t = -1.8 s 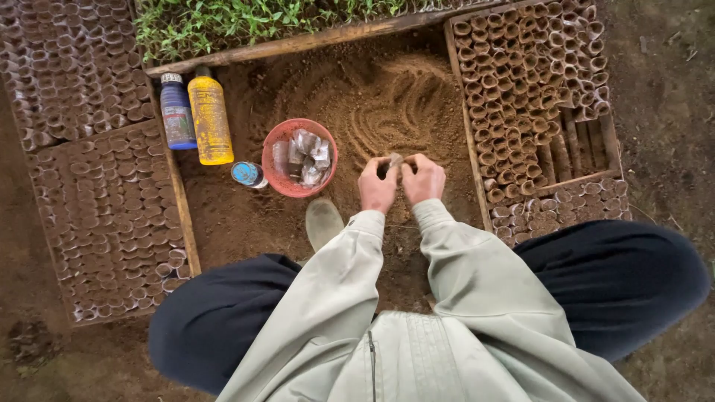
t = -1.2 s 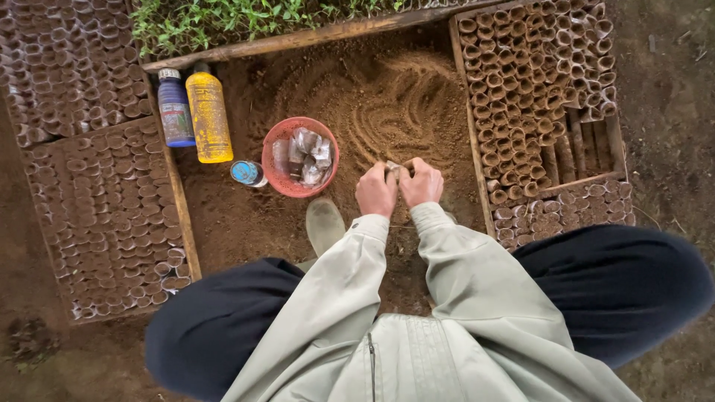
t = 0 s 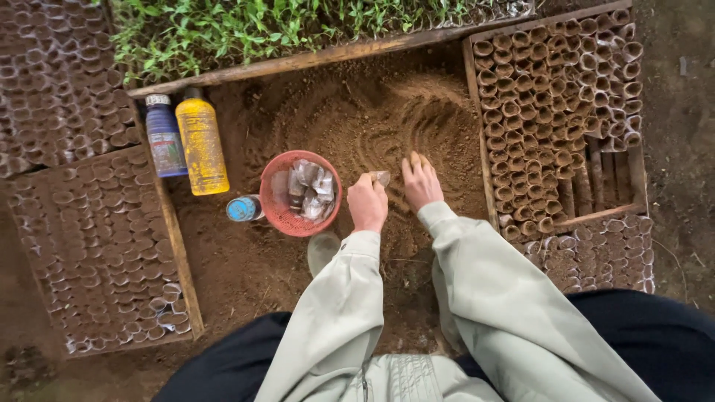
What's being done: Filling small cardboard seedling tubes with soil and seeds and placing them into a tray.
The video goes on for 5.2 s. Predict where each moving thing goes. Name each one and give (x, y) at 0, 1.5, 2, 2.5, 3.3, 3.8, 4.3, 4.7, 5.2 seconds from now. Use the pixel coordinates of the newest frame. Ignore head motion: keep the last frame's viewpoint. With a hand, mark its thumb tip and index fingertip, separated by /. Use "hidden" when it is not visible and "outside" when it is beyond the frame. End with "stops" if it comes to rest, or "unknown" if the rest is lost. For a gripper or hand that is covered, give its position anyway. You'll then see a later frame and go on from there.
small translucent seedling tube: (381, 179) (383, 191) (388, 187) (386, 188) (388, 191) (382, 186) (385, 187) (392, 187) (394, 195)
left hand: (378, 180)/(379, 178) (382, 191)/(385, 187) (387, 196)/(387, 192) (374, 188)/(375, 188) (376, 183)/(373, 179) (366, 174)/(367, 172) (369, 176)/(372, 172) (375, 176)/(378, 172) (382, 177)/(386, 174)
right hand: (406, 172)/(404, 157) (401, 187)/(402, 178) (393, 186)/(399, 183) (396, 184)/(401, 185) (398, 187)/(405, 185) (404, 209)/(441, 196) (411, 210)/(401, 199) (430, 185)/(432, 180) (400, 195)/(400, 190)

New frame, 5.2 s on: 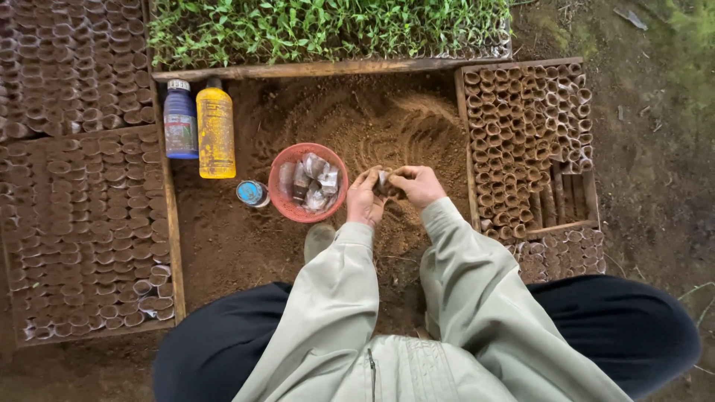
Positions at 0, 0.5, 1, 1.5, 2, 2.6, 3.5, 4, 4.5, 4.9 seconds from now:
right hand: (391, 178)/(390, 175) (401, 176)/(400, 172) (399, 177)/(398, 167) (387, 192)/(388, 180) (389, 191)/(389, 184) (424, 176)/(441, 163) (413, 213)/(411, 204) (401, 182)/(399, 173) stops

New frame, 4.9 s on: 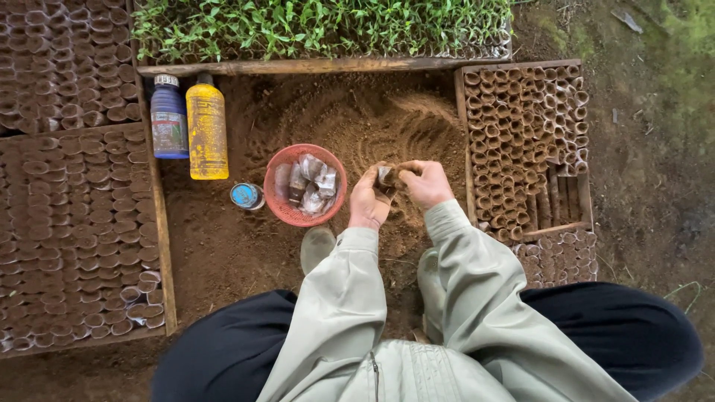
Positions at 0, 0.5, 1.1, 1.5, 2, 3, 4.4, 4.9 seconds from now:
right hand: (399, 176)/(397, 168) (405, 178)/(400, 164) (403, 183)/(395, 166) (406, 211)/(434, 199) (377, 189)/(386, 171) (407, 171)/(408, 165) (399, 173)/(405, 161) (410, 176)/(419, 170)

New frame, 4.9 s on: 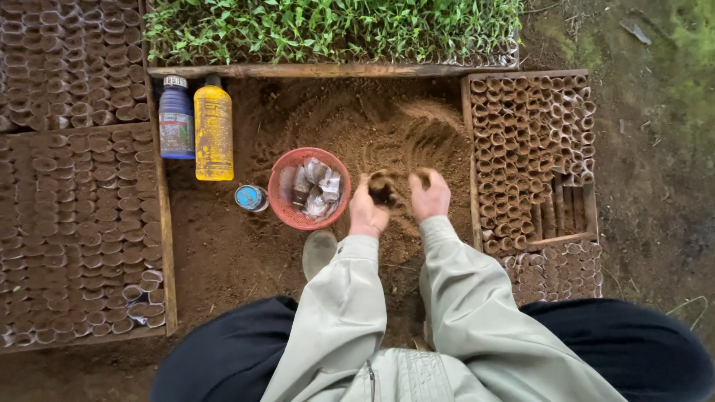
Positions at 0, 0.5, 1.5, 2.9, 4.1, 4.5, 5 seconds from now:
small translucent seedling tube: (381, 188) (376, 178) (383, 183) (427, 199) (508, 198) (508, 196) hidden
left hand: (361, 171)/(376, 172) (360, 166)/(373, 164) (365, 172)/(377, 166) (411, 186)/(425, 185) (486, 197)/(479, 201) (482, 199)/(478, 203) (416, 198)/(410, 202)
right hand: (408, 178)/(416, 172) (378, 211)/(390, 190) (410, 182)/(411, 175) (427, 194)/(429, 186) (505, 196)/(505, 194) (503, 194)/(507, 193) (497, 190)/(503, 186)

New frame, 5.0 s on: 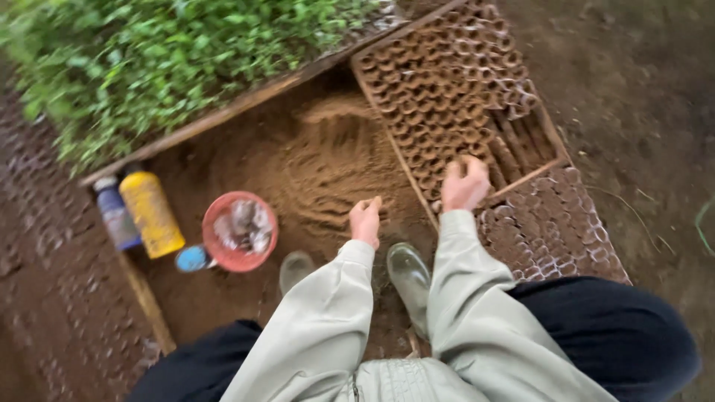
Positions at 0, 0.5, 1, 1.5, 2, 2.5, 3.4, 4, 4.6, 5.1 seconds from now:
small translucent seedling tube: hidden hidden hidden hidden hidden hidden (272, 215) (282, 208) (314, 209) (306, 210)
left hand: (379, 197)/(377, 202) (324, 213)/(337, 217) (262, 217)/(259, 216) (247, 232)/(242, 231) (242, 237)/(238, 237) (249, 236)/(248, 234) (262, 214)/(252, 214) (268, 205)/(263, 199) (311, 219)/(307, 212) (302, 217)/(302, 214)
right hand: (455, 163)/(459, 157) (369, 196)/(373, 200) (308, 227)/(296, 205) (288, 196)/(289, 194) (271, 212)/(279, 211) (272, 215)/(276, 210) (278, 212)/(275, 214) (285, 203)/(291, 208) (319, 187)/(327, 204) (309, 218)/(314, 214)

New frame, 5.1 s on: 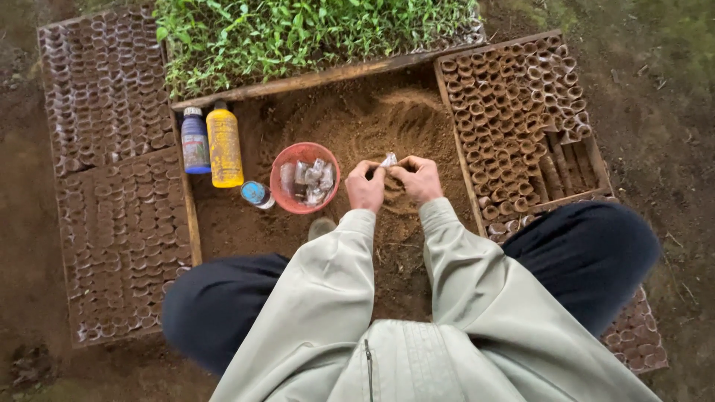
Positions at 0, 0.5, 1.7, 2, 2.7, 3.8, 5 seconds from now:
small translucent seedling tube: (388, 162) (383, 165) (371, 176) (362, 163) (362, 168) (366, 152) (366, 151)
left hand: (383, 168)/(382, 166) (383, 170)/(380, 168) (366, 177)/(366, 175) (357, 167)/(357, 165) (357, 174)/(356, 172) (363, 158)/(363, 156) (360, 155)/(360, 154)
right hand: (390, 167)/(393, 167) (388, 168)/(390, 164) (394, 170)/(403, 164) (401, 189)/(412, 181) (388, 164)/(385, 148) (392, 103)/(390, 102) (362, 173)/(353, 162)

